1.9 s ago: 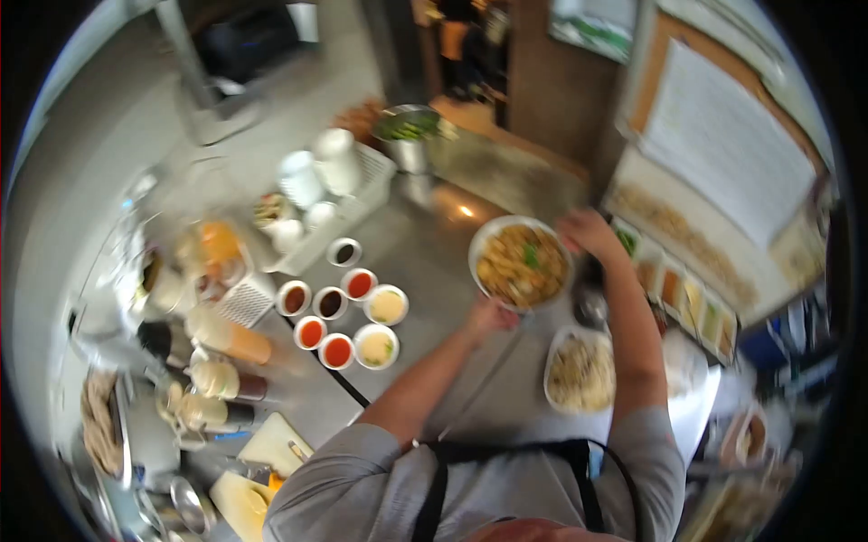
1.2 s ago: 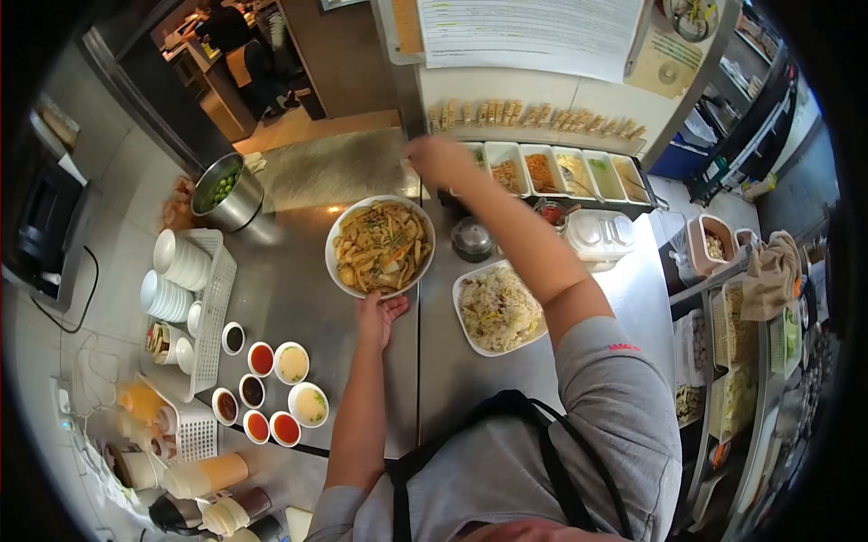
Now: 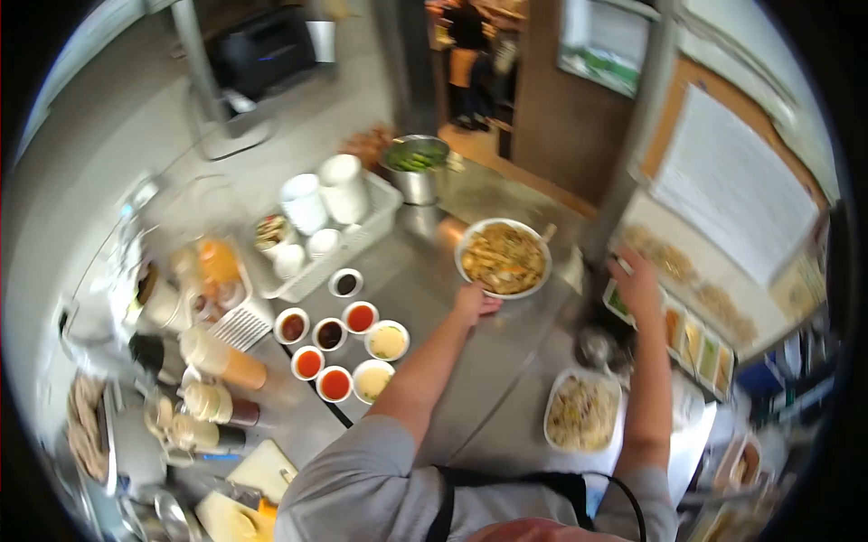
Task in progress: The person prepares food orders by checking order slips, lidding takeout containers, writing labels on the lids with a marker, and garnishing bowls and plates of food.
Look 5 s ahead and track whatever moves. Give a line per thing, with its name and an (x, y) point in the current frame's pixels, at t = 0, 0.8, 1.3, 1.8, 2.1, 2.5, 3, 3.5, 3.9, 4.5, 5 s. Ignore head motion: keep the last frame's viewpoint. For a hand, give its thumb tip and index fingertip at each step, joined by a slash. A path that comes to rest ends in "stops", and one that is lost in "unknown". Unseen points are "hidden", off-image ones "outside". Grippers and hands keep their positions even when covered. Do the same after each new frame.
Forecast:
white bowl of stir-fried noodles: (503, 259) (489, 234) stops
wooden clothespin: (548, 234) (528, 210) stops
white paper order slip: hidden hidden (230, 113) (481, 368) (480, 371) (479, 367) (479, 370) (460, 299) (148, 9) outside hidden
left hand: (483, 284)/(486, 283) (111, 55)/(115, 56) (223, 92)/(229, 97) (463, 384)/(462, 371) (465, 395)/(468, 379) (466, 394)/(467, 380) (466, 394)/(468, 379) (426, 313)/(434, 301) (112, 34)/(119, 20) outside outside
right hand: (615, 268)/(620, 253) (747, 414)/(770, 392) (667, 382)/(703, 329) (495, 375)/(509, 344) (504, 371)/(505, 345) (499, 381)/(492, 378) (498, 379)/(494, 376) (508, 394)/(509, 383) (502, 397)/(505, 386) stops

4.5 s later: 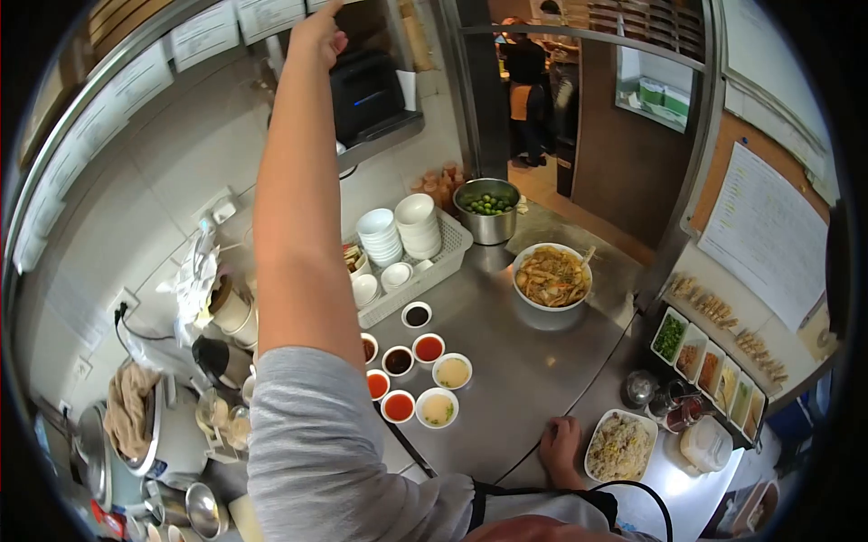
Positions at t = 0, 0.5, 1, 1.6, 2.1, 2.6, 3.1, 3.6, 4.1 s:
white paper order slip: (271, 16) hidden hidden (280, 6) (310, 14) (310, 14) (310, 14) (310, 14) hidden
white paper order slip: (205, 37) (205, 37) (205, 37) (205, 37) (201, 41) (246, 24) (252, 24) (252, 24) hidden
white paper order slip: (141, 79) (141, 79) (141, 79) (141, 79) (141, 79) (141, 79) (141, 79) (186, 50) hidden
left hand: outside/(325, 16) outside outside (338, 17)/outside (255, 10)/(215, 32) (257, 17)/(253, 23) (198, 40)/(209, 53) (202, 35)/(208, 44) (196, 75)/(232, 93)

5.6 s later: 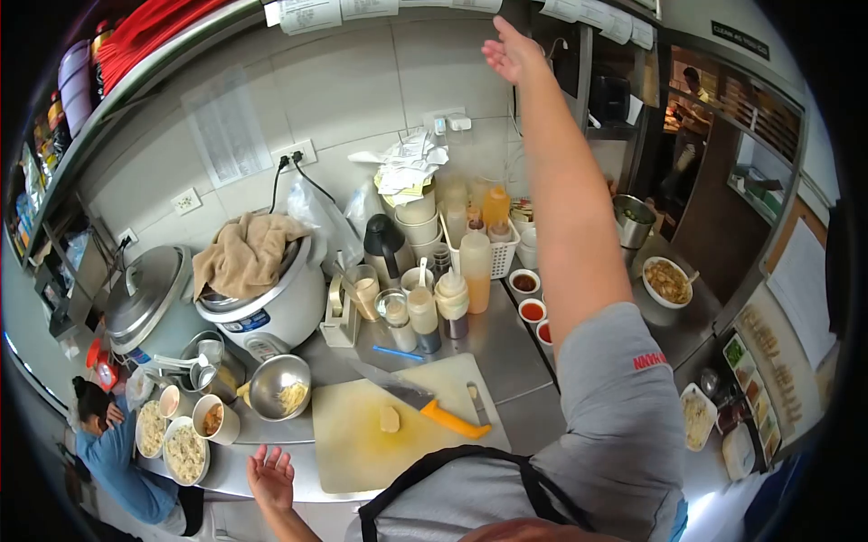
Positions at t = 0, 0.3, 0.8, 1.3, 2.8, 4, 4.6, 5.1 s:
left hand: (247, 456)/(262, 447) (276, 455)/(290, 446) (274, 445)/(288, 438) (272, 458)/(284, 450) (272, 461)/(284, 454) unknown
right hand: (493, 20)/(492, 36) (493, 6)/(494, 11) (533, 1)/(515, 8) (458, 3)/(460, 3) outside/(387, 7) (357, 22)/(360, 33) (324, 15)/(345, 23) outside

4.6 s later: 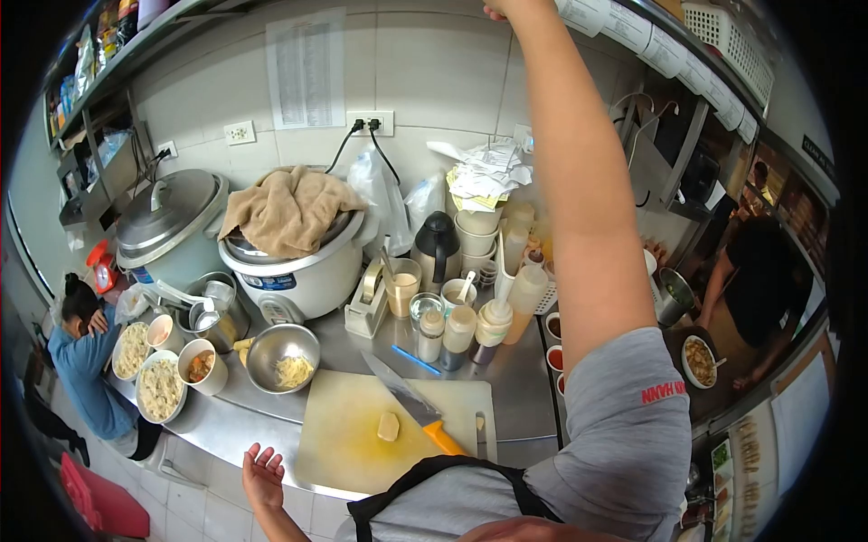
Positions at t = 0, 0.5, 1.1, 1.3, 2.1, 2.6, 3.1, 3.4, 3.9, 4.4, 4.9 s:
paper cup of curry stew: (202, 366) (202, 366) (202, 366) (202, 366) (202, 366) (211, 370) (229, 381) (235, 389) (244, 401) (232, 387) (228, 381)
paper cup of dumplings: (163, 332) (163, 332) (163, 332) (163, 332) (163, 332) (163, 332) (163, 332) (163, 332) (166, 325) (157, 366) (248, 431)
right hand: outside/(494, 4) outside (526, 34)/(537, 40) (439, 157)/(460, 174) (203, 374)/(223, 367) (217, 379)/(222, 372) (234, 394)/(241, 383) (240, 404)/(249, 392) (249, 416)/(260, 404) (234, 398)/(246, 398) (435, 350)/(461, 347)

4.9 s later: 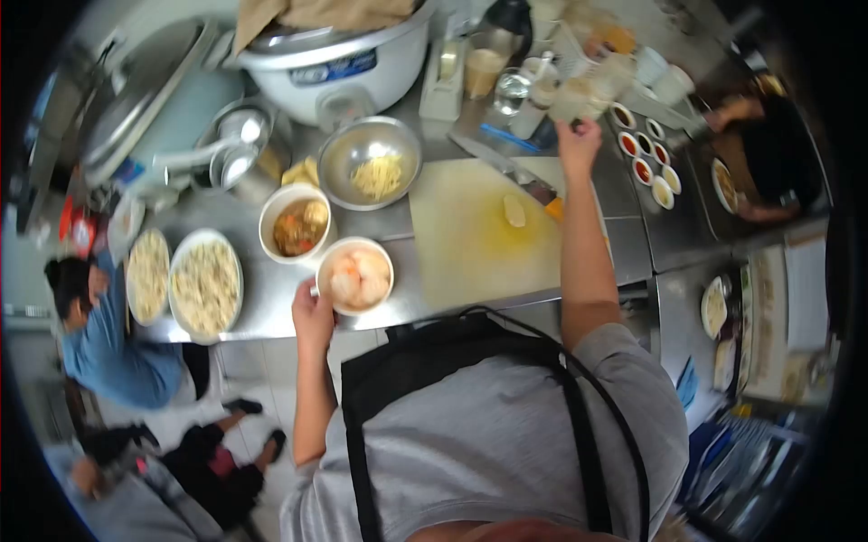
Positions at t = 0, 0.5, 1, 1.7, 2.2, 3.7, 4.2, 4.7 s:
paper cup of dumplings: (355, 276) (361, 280) (444, 229) (523, 187) (525, 181) hidden hidden hidden
squeeze bottle of dark red sauce: (575, 106) (584, 96) (599, 102) (617, 131) (621, 121) hidden hidden hidden
left hand: (327, 290)/(326, 279) (349, 300)/(351, 288) (437, 246)/(420, 224) (515, 194)/(493, 184) (517, 191)/(512, 182) (347, 302)/(334, 280) (277, 286)/(269, 271) (312, 294)/(299, 281)
right hand: (561, 121)/(583, 119) (575, 113)/(591, 92) (580, 110)/(596, 90) (610, 128)/(594, 114) (606, 140)/(616, 103) (642, 343)/(642, 342) stops

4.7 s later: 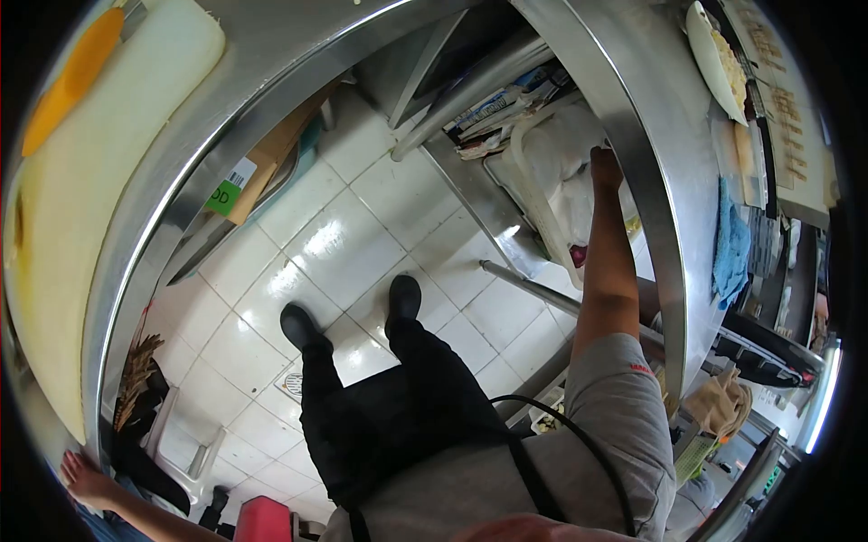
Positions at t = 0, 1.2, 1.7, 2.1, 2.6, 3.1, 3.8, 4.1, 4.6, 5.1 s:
clear round plastic lid: hidden (421, 283) (401, 286) (402, 279) (400, 283) (362, 293) (89, 467) hidden hidden hidden
clear round plastic lid: hidden (424, 282) (406, 285) (410, 283) (556, 158) hidden hidden hidden hidden hidden
left hand: (71, 466)/(63, 456) (391, 317)/(394, 300) (400, 322)/(402, 313) (411, 316)/(409, 317) (363, 321)/(363, 318) (334, 328)/(333, 326) unknown
right hand: (596, 155)/(602, 152) (453, 314)/(465, 320) (427, 332)/(430, 301) (428, 316)/(420, 277) (603, 164)/(608, 158) (579, 165)/(584, 155) (103, 487)/(67, 454) unknown

